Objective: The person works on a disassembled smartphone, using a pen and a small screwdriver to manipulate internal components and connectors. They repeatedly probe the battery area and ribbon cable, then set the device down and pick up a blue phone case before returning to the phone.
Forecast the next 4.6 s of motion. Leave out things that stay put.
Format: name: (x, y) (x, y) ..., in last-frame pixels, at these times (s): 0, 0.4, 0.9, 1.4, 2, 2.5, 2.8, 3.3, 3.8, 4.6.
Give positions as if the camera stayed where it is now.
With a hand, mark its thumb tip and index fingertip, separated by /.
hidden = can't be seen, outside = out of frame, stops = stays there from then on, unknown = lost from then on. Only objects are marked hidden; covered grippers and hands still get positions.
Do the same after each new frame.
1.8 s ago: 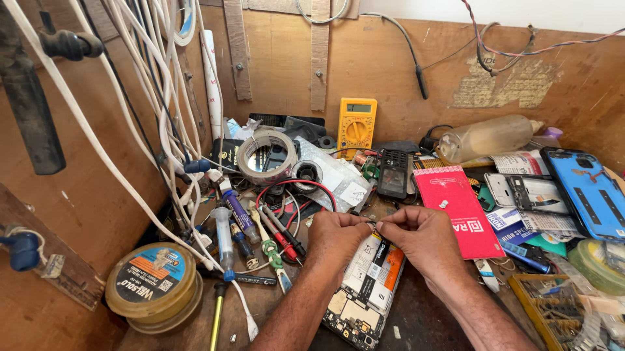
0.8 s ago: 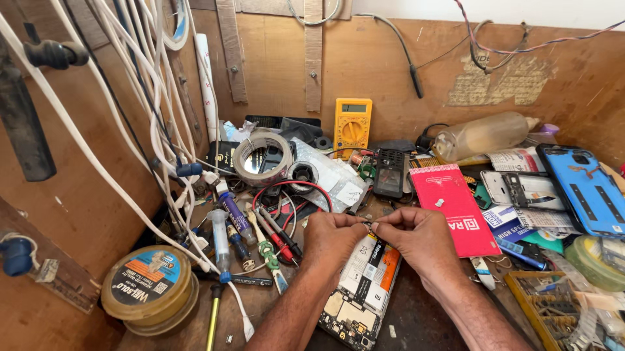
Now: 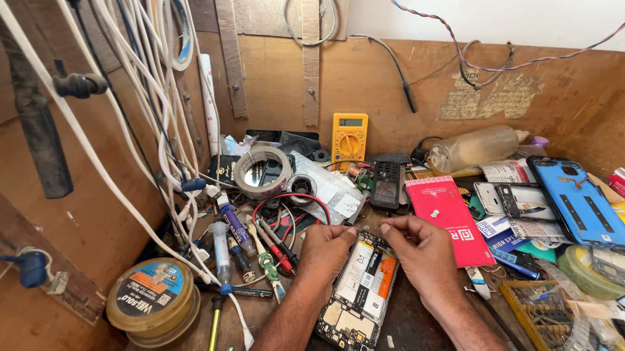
disassembled smartphone: (362, 291) (360, 287) (361, 284) (360, 281) (357, 277) (348, 248) (346, 239) (388, 231) (365, 298) (366, 270)
left hand: (357, 230)/(365, 236) (351, 224)/(364, 228) (353, 224)/(364, 220) (354, 225)/(362, 217) (348, 220)/(355, 211) (321, 206)/(322, 193) (315, 200)/(316, 189) (331, 192)/(346, 205) (340, 289)/(349, 295) (353, 290)/(362, 279)
right hand: (384, 229)/(381, 226) (395, 226)/(392, 223) (395, 220)/(387, 228) (395, 222)/(387, 229) (398, 219)/(387, 224) (387, 256)/(376, 260) (371, 273)/(370, 263) (435, 197)/(424, 202) (413, 207)/(406, 215) (371, 328)/(392, 269)

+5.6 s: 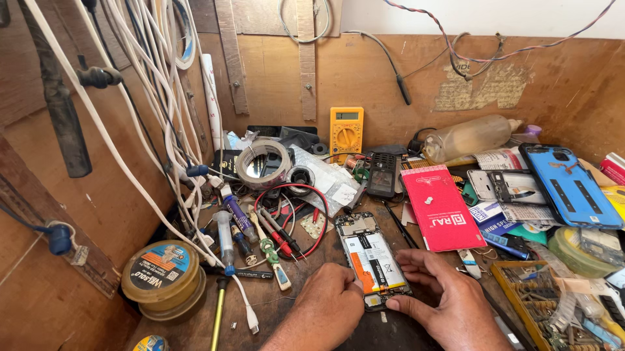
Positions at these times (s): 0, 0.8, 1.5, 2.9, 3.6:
left hand: (357, 284)/(354, 289) (362, 316)/(370, 264) (371, 327)/(384, 287) (371, 331)/(385, 302) (373, 324)/(384, 301)
right hand: (388, 302)/(400, 250) (402, 294)/(414, 269) (424, 291)/(420, 274) (410, 316)/(411, 297) (440, 308)/(423, 292)

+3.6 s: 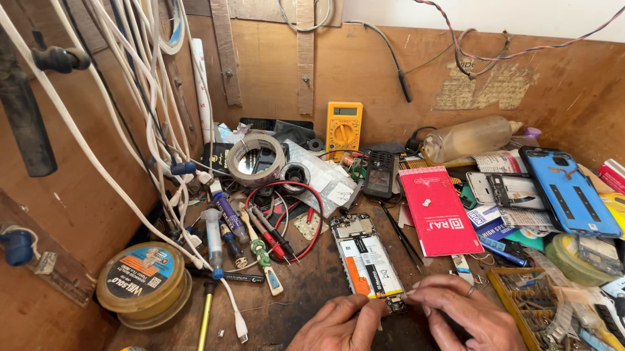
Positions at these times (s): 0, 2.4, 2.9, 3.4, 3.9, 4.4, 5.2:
disassembled smartphone: (367, 263) (366, 246) stops
blue phone back cover: (568, 190) (568, 190) (569, 181) (614, 155) (577, 182) (540, 171) (513, 153)
black plastic phone inner frame: hidden hidden hidden (564, 184) (587, 183) (567, 186) (555, 173)
right hand: (433, 311)/(417, 295) (562, 217)/(592, 213) (552, 226)/(566, 222) (610, 200)/outside (561, 245)/(573, 238) (621, 211)/outside (546, 217)/(576, 232)

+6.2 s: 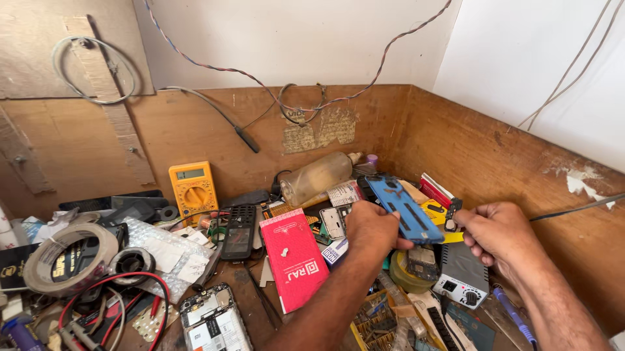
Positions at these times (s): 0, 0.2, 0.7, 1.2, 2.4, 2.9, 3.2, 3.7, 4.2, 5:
blue phone back cover: (402, 209) (399, 209) (391, 207) stops
small black speaker module: (453, 214) (449, 213) (429, 218) (351, 244) (237, 318) (259, 322) (254, 347) outside outside outside
left hand: (397, 213)/(396, 224) (397, 216)/(393, 225) (388, 225)/(380, 221) (334, 226)/(333, 212) (233, 319)/(227, 297) (244, 344)/(249, 335) outside/(241, 347) outside/(215, 339) outside/(217, 349) outside
right hand: (458, 217)/(462, 231) (455, 219)/(458, 230) (436, 225)/(436, 233) (357, 251)/(362, 262) (259, 328)/(254, 289) (274, 325)/(267, 303) (282, 326)/(280, 324) (284, 347)/(276, 331) outside/(270, 345) outside/(270, 344)

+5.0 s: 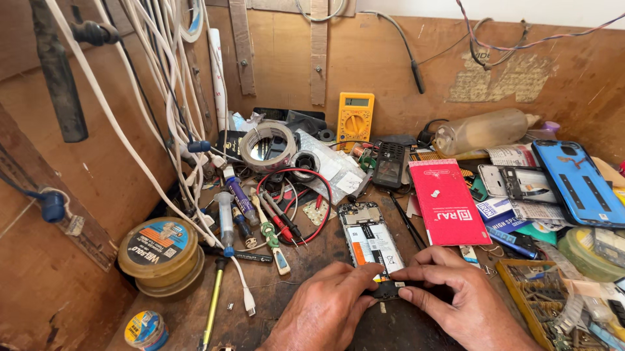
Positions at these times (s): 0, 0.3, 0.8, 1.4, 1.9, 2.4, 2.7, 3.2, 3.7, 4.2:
disassembled smartphone: (372, 251) (372, 251) (372, 251) (372, 251) (372, 251) (369, 246) (369, 245) (401, 249) (376, 268) (353, 239)
small black speaker module: (386, 290) (388, 291) (388, 297) (388, 304) (390, 298) hidden hidden hidden (428, 283) (428, 283)
left hand: (371, 305)/(378, 268) (369, 311)/(376, 271) (363, 318)/(371, 293) (371, 323)/(370, 303) (366, 318)/(373, 293) (328, 269)/(327, 241) (328, 264)/(324, 235) (328, 235)/(322, 217) (342, 252)/(343, 244) (329, 241)/(323, 235)
right hand: (405, 297)/(397, 275) (409, 309)/(405, 286) (411, 317)/(401, 292) (409, 330)/(401, 307) (408, 321)/(407, 292) (355, 278)/(397, 232) (356, 268)/(397, 228) (402, 274)/(444, 238) (392, 302)/(410, 223) (414, 243)/(431, 236)

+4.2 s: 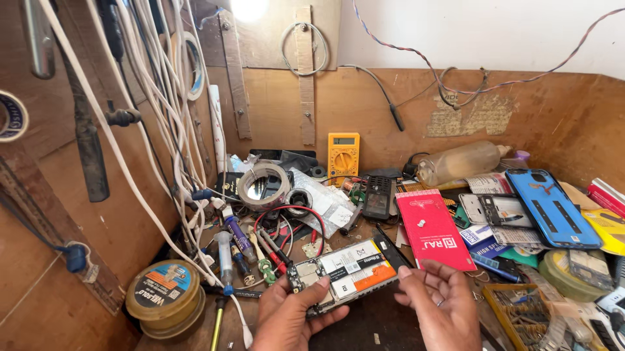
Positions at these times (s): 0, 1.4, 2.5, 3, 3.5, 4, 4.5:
disassembled smartphone: (347, 273) (355, 290) (358, 300) (357, 306) stops
small black speaker module: (391, 253) (367, 243) (367, 249) (366, 255) (370, 257) (367, 261) (367, 262)
left hand: (325, 275)/(320, 270) (360, 258)/(365, 246) (352, 238)/(356, 258) (357, 244)/(359, 254) (353, 244)/(354, 254) (354, 246)/(353, 256) (348, 247)/(358, 260)
right hand: (407, 273)/(424, 265) (377, 234)/(372, 237) (372, 244)/(370, 248) (370, 252)/(373, 258) (379, 247)/(378, 256) (381, 263)/(381, 268) (383, 265)/(381, 268)

